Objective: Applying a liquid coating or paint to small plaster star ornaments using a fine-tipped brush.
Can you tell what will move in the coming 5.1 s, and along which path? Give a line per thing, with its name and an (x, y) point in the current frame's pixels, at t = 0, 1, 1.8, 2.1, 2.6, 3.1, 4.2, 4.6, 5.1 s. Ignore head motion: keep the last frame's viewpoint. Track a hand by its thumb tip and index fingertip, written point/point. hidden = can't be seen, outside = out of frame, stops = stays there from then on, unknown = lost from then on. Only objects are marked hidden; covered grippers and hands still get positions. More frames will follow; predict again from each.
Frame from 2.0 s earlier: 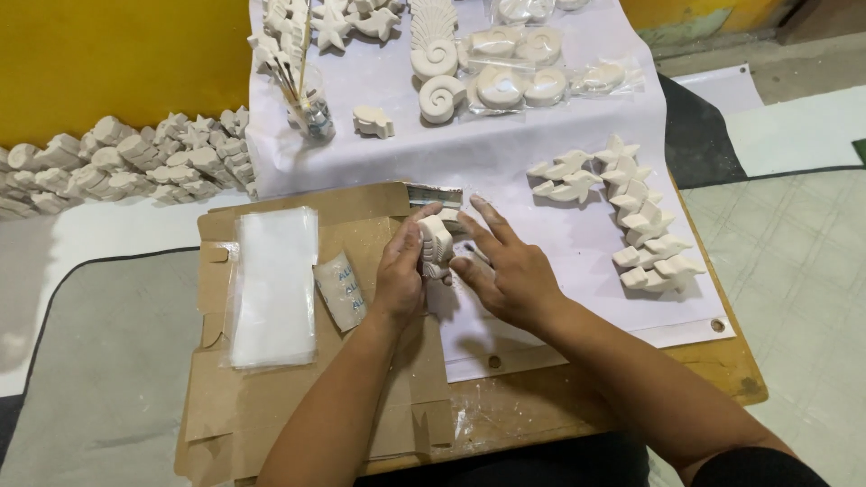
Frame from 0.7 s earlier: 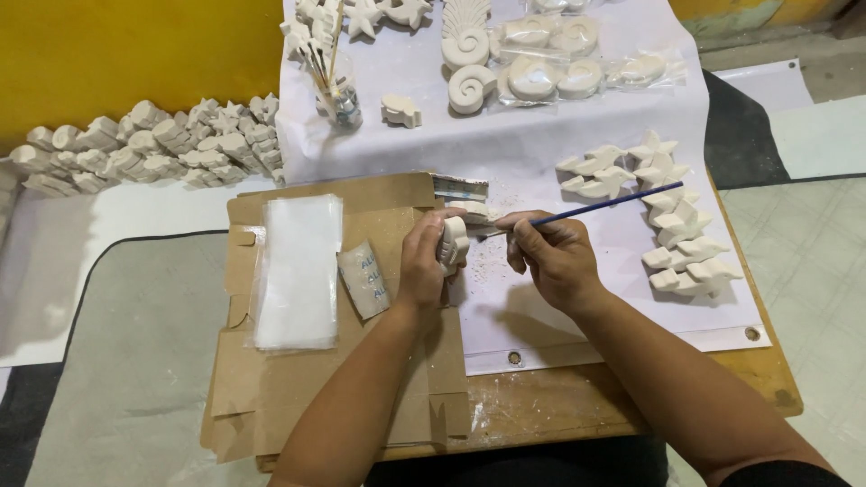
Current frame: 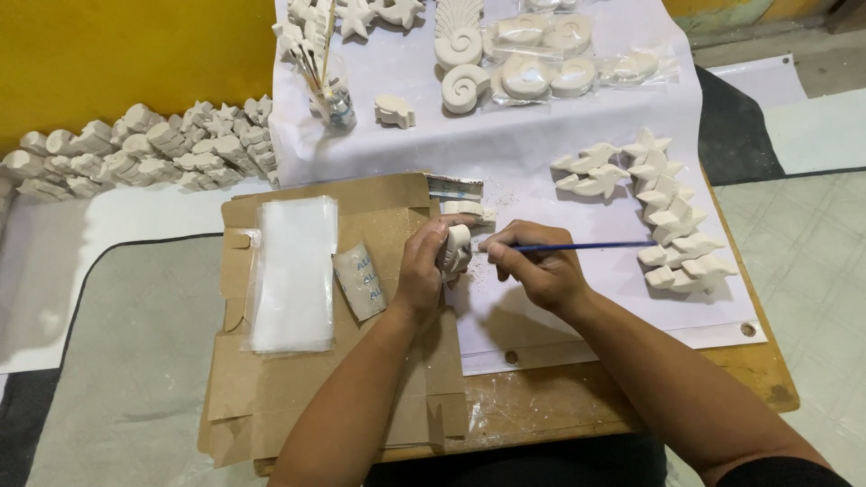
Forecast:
white plaster fish ornament: (456, 252) (461, 241) (459, 236) stops
blue-handled fine paintbrush: (562, 246) (553, 279) (555, 268) (552, 251) (552, 254) (561, 275) (549, 272) (550, 264) (544, 266)
left hand: (442, 225)/(471, 217) (445, 220)/(464, 206) (438, 215)/(450, 203) (430, 215)/(448, 202) (424, 212)/(449, 199) (426, 212)/(454, 202) (430, 211)/(456, 202) (432, 211)/(454, 204) (433, 212)/(445, 200)

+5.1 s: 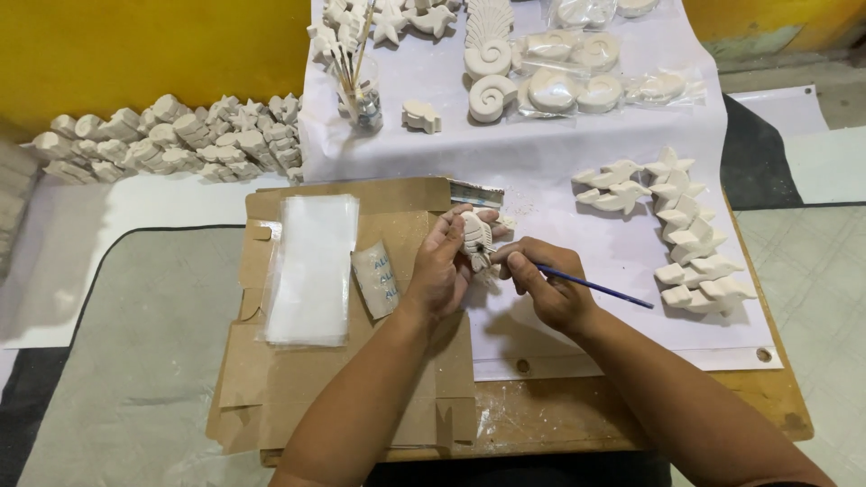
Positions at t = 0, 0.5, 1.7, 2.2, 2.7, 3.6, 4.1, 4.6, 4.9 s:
blue-handled fine paintbrush: (566, 277) (562, 277) (567, 294) (567, 288) (570, 285) (566, 296) stops
left hand: (455, 217)/(467, 206) (456, 222)/(468, 199) (452, 213)/(458, 202) (451, 227)/(467, 210) (458, 232)/(469, 212) (464, 226)/(472, 209) (466, 227)/(473, 210) (459, 227)/(482, 205) (468, 233)/(483, 205)
right hand: (514, 252)/(494, 270) (508, 252)/(498, 281) (518, 252)/(507, 274) (515, 251)/(500, 276) (519, 253)/(503, 278) (504, 268)/(504, 298) (505, 265)/(499, 293) (499, 268)/(496, 292) (509, 257)/(500, 280)

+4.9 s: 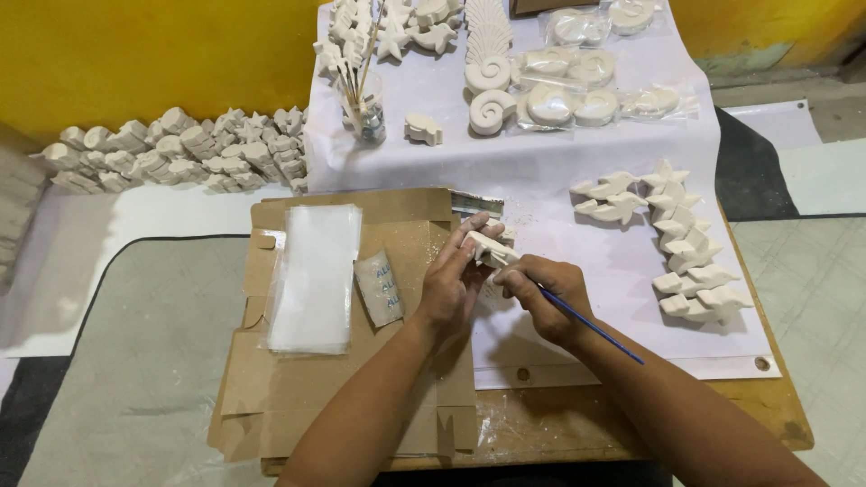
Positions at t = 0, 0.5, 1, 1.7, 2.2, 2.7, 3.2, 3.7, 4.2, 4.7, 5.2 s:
white plaster fish ornament: (490, 252) (485, 246) (484, 245) (488, 251) (483, 259) (485, 259) (486, 266) (486, 263) (483, 262) (477, 265) (474, 268)
blue-handled fine paintbrush: (563, 307) (568, 305) (574, 300) (586, 296) (578, 297) (580, 294) (580, 301) (571, 311) (565, 323) (564, 321) (563, 312)
left hand: (468, 242)/(483, 215) (465, 232)/(478, 211) (461, 234)/(473, 212) (460, 235)/(483, 215) (458, 226)/(493, 217) (456, 232)/(500, 230) (457, 235)/(503, 239) (457, 233)/(501, 237) (455, 227)/(507, 237) (464, 231)/(494, 235) (453, 226)/(495, 230)
right hand: (509, 265)/(500, 288) (510, 270)/(505, 297) (518, 268)/(510, 295) (532, 264)/(517, 289) (524, 272)/(506, 298) (525, 272)/(501, 287) (525, 267)/(508, 294) (512, 287)/(505, 308) (502, 302)/(501, 320) (499, 301)/(504, 321) (503, 281)/(504, 304)

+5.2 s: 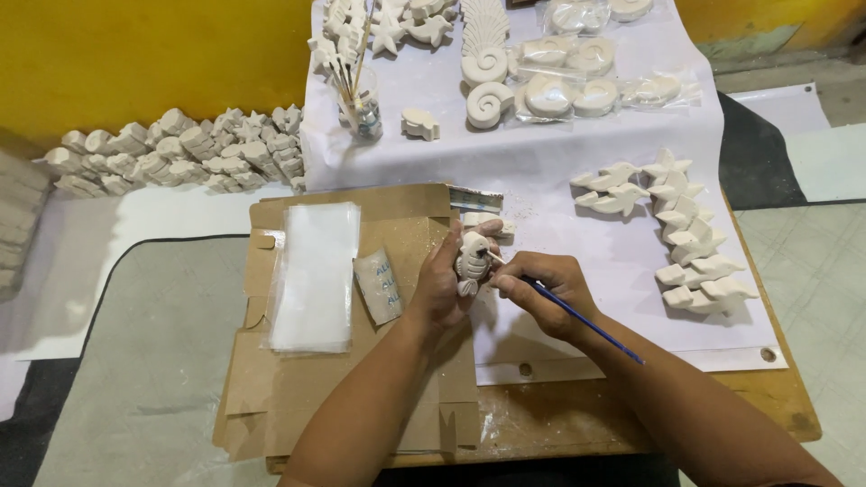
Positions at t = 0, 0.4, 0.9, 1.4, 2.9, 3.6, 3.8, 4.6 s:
blue-handled fine paintbrush: (562, 306) (559, 318) (564, 312) (561, 302) (559, 320) (556, 319) (554, 323) (570, 311)
right hand: (500, 276)/(502, 299) (492, 298)/(491, 315) (498, 286)/(499, 308) (501, 277)/(488, 284) (494, 303)/(484, 313) (491, 310)/(492, 320) (486, 315)/(485, 327) (500, 294)/(508, 315)

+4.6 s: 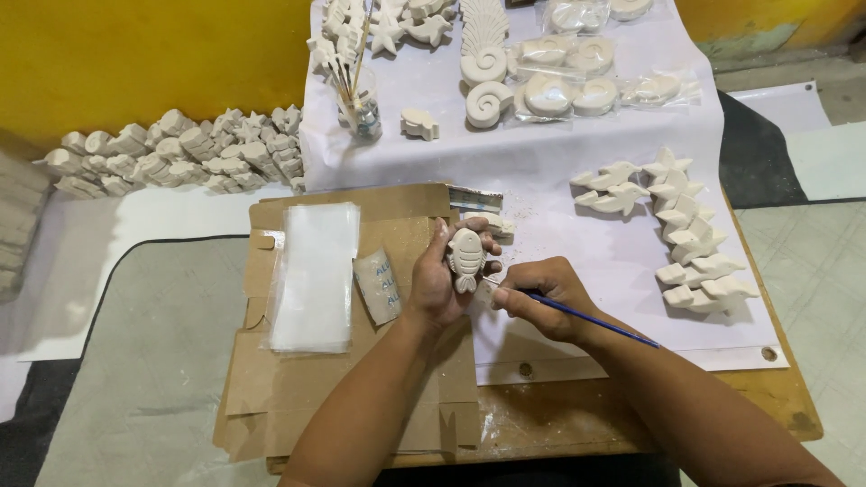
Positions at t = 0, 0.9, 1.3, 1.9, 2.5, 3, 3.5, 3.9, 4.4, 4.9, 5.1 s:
blue-handled fine paintbrush: (568, 310) (578, 277) (579, 270) (573, 270) (559, 296) (547, 296) (567, 294) (554, 286) (562, 289) (554, 288) (563, 287)
left hand: (433, 219)/(480, 219) (457, 225)/(474, 206) (442, 216)/(462, 213) (427, 217)/(482, 219) (431, 218)/(476, 211) (434, 220)/(478, 211) (439, 224)/(476, 217) (437, 225)/(474, 218) (436, 224)/(472, 214) (437, 222)/(481, 218) (442, 224)/(484, 221)
right hand: (498, 294)/(506, 315) (530, 256)/(507, 233) (518, 252)/(508, 255) (509, 258)/(504, 293) (492, 288)/(491, 314) (493, 284)/(471, 274) (506, 280)/(499, 300) (502, 275)/(490, 283) (499, 285)/(501, 308) (501, 286)/(488, 276) (510, 284)/(495, 286)

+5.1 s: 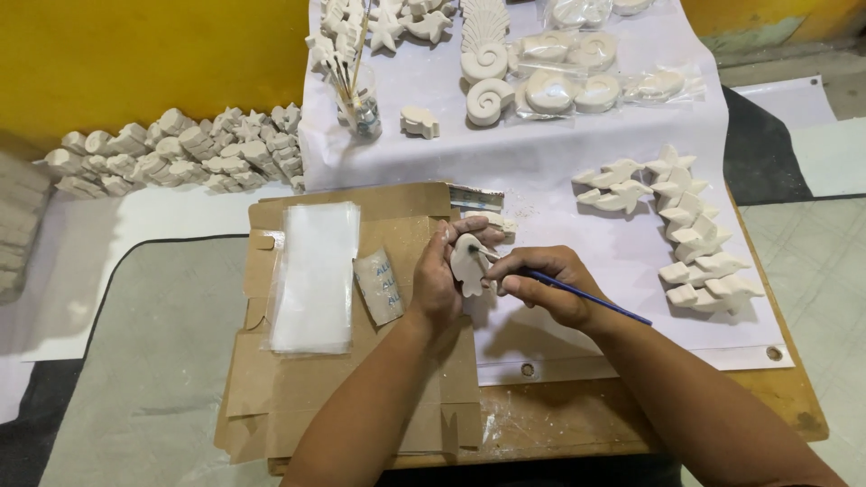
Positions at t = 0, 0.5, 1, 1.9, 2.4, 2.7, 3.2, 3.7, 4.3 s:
blue-handled fine paintbrush: (562, 285) (572, 280) (584, 241) (581, 244) (571, 273) (561, 273) (571, 269) (564, 282) (554, 258)
left hand: (440, 223)/(482, 220) (453, 221)/(462, 212) (454, 217)/(480, 233) (449, 214)/(479, 237) (468, 232)/(485, 233) (471, 233)/(486, 227) (472, 234)/(483, 225) (468, 229)/(478, 218) (462, 228)/(474, 218)
right hand: (508, 283)/(494, 285) (516, 278)/(504, 280) (530, 237)/(510, 245) (520, 248)/(507, 269) (504, 267)/(493, 283) (499, 275)/(493, 293) (505, 265)/(498, 283) (499, 269)/(490, 282) (499, 268)/(509, 297)

